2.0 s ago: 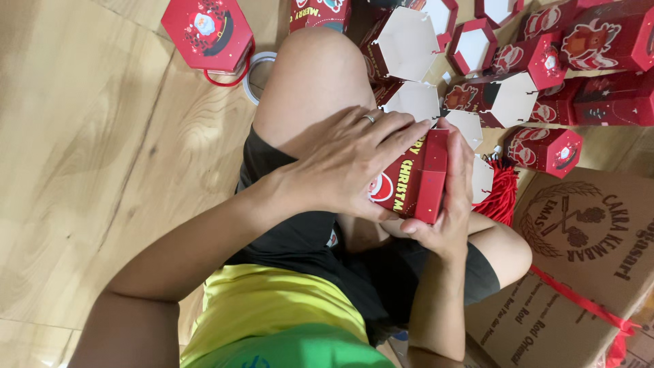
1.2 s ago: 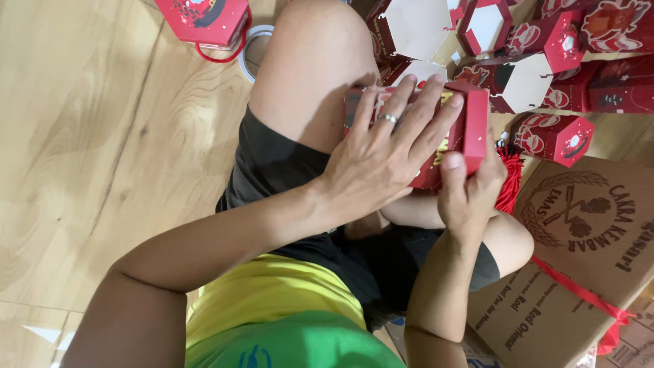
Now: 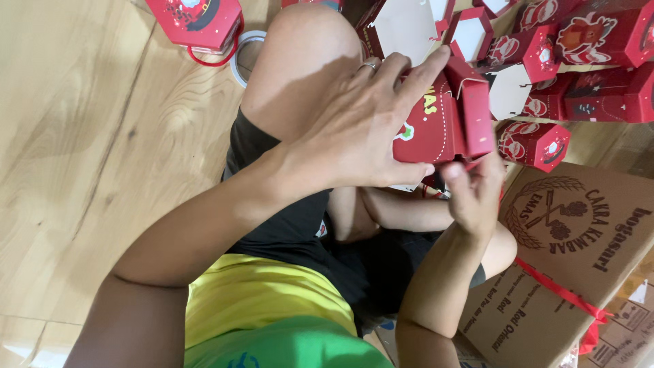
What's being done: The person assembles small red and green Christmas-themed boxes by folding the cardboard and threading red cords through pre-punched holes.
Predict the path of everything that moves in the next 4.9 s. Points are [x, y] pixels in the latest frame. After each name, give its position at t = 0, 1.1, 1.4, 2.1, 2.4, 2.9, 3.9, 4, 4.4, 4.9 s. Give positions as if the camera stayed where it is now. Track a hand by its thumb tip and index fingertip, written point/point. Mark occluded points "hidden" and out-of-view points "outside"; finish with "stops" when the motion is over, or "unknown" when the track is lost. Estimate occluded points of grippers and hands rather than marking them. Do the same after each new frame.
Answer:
red hexagonal Christmas box with cord handle: [411, 123] [363, 207] [319, 265] [333, 262] stops
red hexagonal lid with Santa print: [473, 112] [457, 145] [438, 180] [385, 191] [377, 189] [417, 168] [471, 141] [494, 131] [526, 131] [484, 222]
left hand: [427, 175]/[445, 54] [382, 245]/[407, 151] [377, 226]/[365, 238] [362, 166]/[366, 155] [375, 163]/[391, 146] [403, 143]/[428, 120] [431, 135]/[478, 75] [450, 142]/[476, 54] [466, 110]/[534, 55] [431, 242]/[461, 151]
right hand: [453, 171]/[453, 139] [506, 139]/[501, 131] [481, 170]/[474, 157] [425, 196]/[426, 174] [414, 187]/[414, 177] [387, 205]/[384, 201] [481, 195]/[470, 186] [472, 207]/[467, 188] [508, 193]/[493, 187] [524, 246]/[510, 228]

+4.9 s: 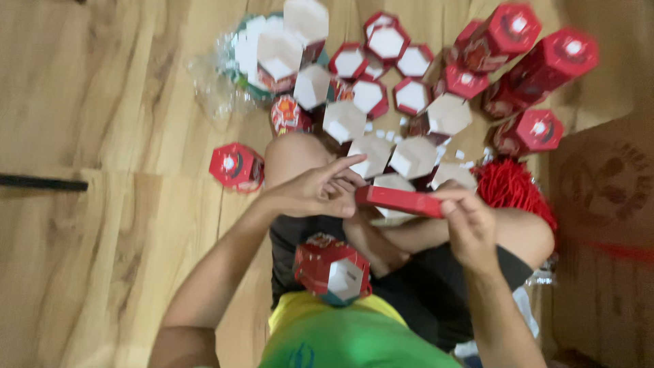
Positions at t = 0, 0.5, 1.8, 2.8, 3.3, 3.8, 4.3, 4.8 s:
red hexagonal Christmas box with cord handle: [331, 268] [336, 268] [353, 263] [343, 260] [353, 247] [372, 263] [381, 254] [381, 256]
red hexagonal lid with Santa print: [402, 201] [374, 274] [378, 256] [391, 249] [409, 241] [417, 238] [439, 231] [442, 243]
left hand: [354, 223]/[365, 167] [336, 304]/[359, 234] [367, 295]/[365, 239] [334, 291]/[320, 233] [337, 284]/[321, 233] [343, 320]/[352, 291] [351, 309]/[352, 305] [361, 305]/[359, 301]
right hand: [450, 208]/[434, 200] [378, 227]/[373, 224] [357, 281]/[384, 232] [378, 286]/[408, 221] [394, 284]/[430, 209] [424, 294]/[440, 218] [444, 283]/[458, 202] [412, 281]/[446, 196]

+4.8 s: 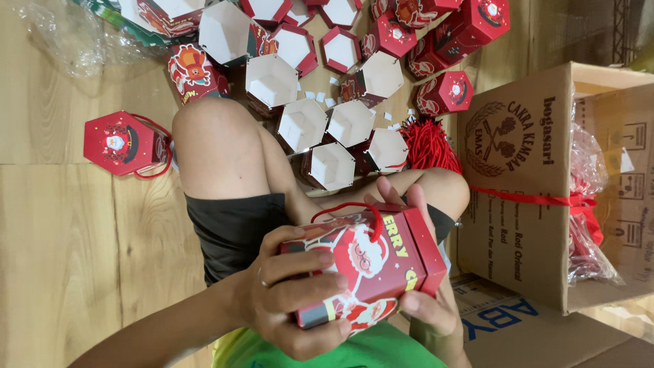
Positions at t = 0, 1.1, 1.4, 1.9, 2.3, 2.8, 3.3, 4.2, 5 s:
red hexagonal Christmas box with cord handle: [356, 269] [361, 272] [357, 261] [362, 240] [363, 179] [362, 162] [345, 148] [344, 154] [334, 136]
red hexagonal lid with Santa print: [425, 250] [420, 239] [416, 228] [412, 204] [410, 149] [416, 133] [393, 122] [382, 128] [372, 112]
left hand: [343, 331]/[345, 332] [318, 304]/[335, 311] [320, 304]/[342, 309] [356, 323]/[380, 313] [368, 247]/[362, 223] [366, 210]/[343, 177] [299, 145]/[286, 125] [286, 117]/[315, 117] [276, 97]/[308, 87]
right hand: [406, 304]/[416, 193] [448, 279]/[438, 210] [449, 258]/[438, 209] [426, 220]/[412, 193] [450, 174]/[404, 135] [402, 173]/[404, 121] [387, 175]/[406, 125] [433, 217]/[395, 144] [410, 123]/[377, 73]

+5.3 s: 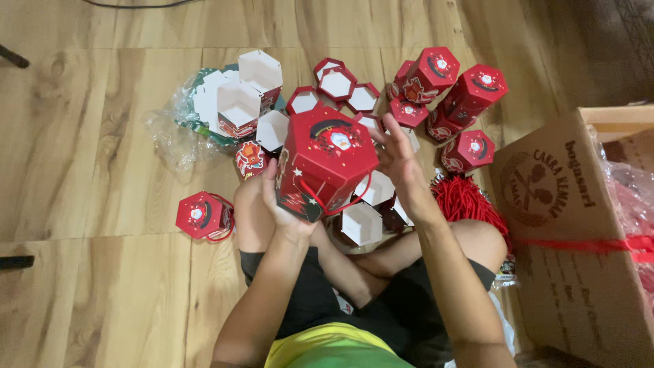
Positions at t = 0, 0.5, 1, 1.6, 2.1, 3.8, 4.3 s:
red hexagonal Christmas box with cord handle: [320, 172] [291, 175] [319, 179] [339, 168] [328, 169] [166, 220] [166, 220]
red hexagonal lid with Santa print: [335, 142] [310, 154] [340, 174] [328, 157] [307, 155] [159, 216] [159, 216]
red and green hexagonal Christmas box: [408, 140] [408, 140] hidden hidden hidden [391, 148] [397, 119]
left hand: [274, 163]/[297, 151] [261, 166]/[280, 155] [299, 182]/[297, 155] [319, 159]/[327, 148] [334, 163]/[321, 146] [109, 263]/[102, 254] [278, 191]/[263, 161]
right hand: [412, 170]/[389, 122] [397, 168]/[388, 180] [335, 138]/[320, 141] [343, 117]/[334, 124] [328, 144]/[319, 154] [387, 156]/[392, 149] [409, 141]/[411, 137]

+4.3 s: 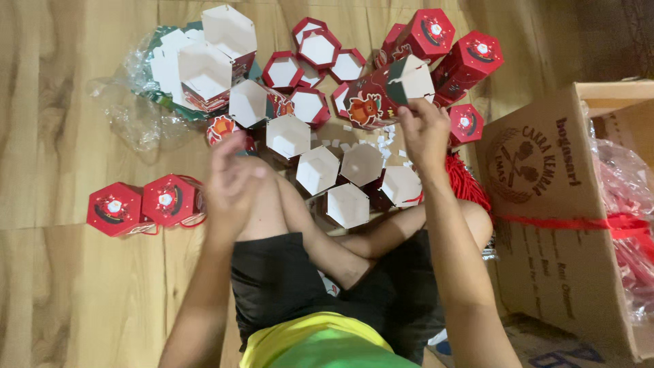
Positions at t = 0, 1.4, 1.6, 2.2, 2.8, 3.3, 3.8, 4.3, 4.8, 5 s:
red and green hexagonal Christmas box: [388, 92] [371, 154] [366, 156] [363, 165] [359, 152] [363, 153] [348, 154] [357, 152] [357, 143] [345, 151]
left hand: [257, 178]/[238, 144] [358, 198]/[309, 125] [355, 205]/[307, 132] [345, 200]/[294, 125] [319, 165]/[300, 121] [344, 196]/[291, 118] [308, 162]/[300, 113] [305, 167]/[294, 109] [313, 180]/[281, 113] [292, 170]/[299, 135]
right hand: [401, 117]/[403, 113] [420, 174]/[404, 177] [421, 183]/[403, 195] [409, 161]/[393, 158] [400, 177]/[393, 170] [421, 150]/[395, 160] [398, 160]/[380, 155] [399, 179]/[390, 182] [412, 161]/[393, 165] [399, 165]/[377, 155]

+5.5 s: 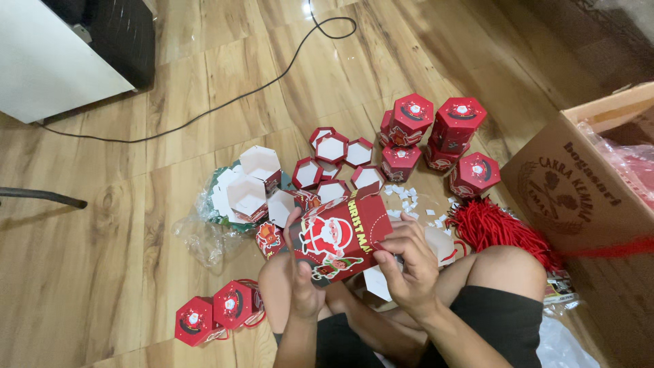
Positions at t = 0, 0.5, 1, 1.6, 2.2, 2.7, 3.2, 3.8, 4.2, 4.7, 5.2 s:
red and green hexagonal Christmas box: [342, 238] [339, 233] [342, 246] [330, 233] [338, 234] [334, 246] [323, 243] [296, 273] [294, 278] [324, 287] [381, 242]
red hexagonal lid with white inside: [368, 179] [368, 179] [368, 179] [368, 179] [368, 179] [368, 179] [368, 179] [368, 179] [368, 180] [380, 161] [393, 186]
left hand: [308, 267]/[296, 217] [320, 271]/[293, 224] [304, 252]/[305, 211] [306, 262]/[279, 217] [313, 257]/[297, 214] [305, 271]/[295, 221] [307, 278]/[282, 231] [247, 287]/[272, 264] [249, 277]/[277, 271] [276, 286]/[306, 272] [354, 242]/[355, 233]
right hand: [378, 258]/[381, 256] [391, 237]/[379, 240] [384, 250]/[368, 261] [371, 250]/[372, 243] [401, 247]/[386, 229] [387, 245]/[387, 237] [370, 255]/[370, 258] [360, 190]/[357, 187] [375, 207]/[369, 207] [388, 200]/[380, 187] [394, 231]/[387, 212]

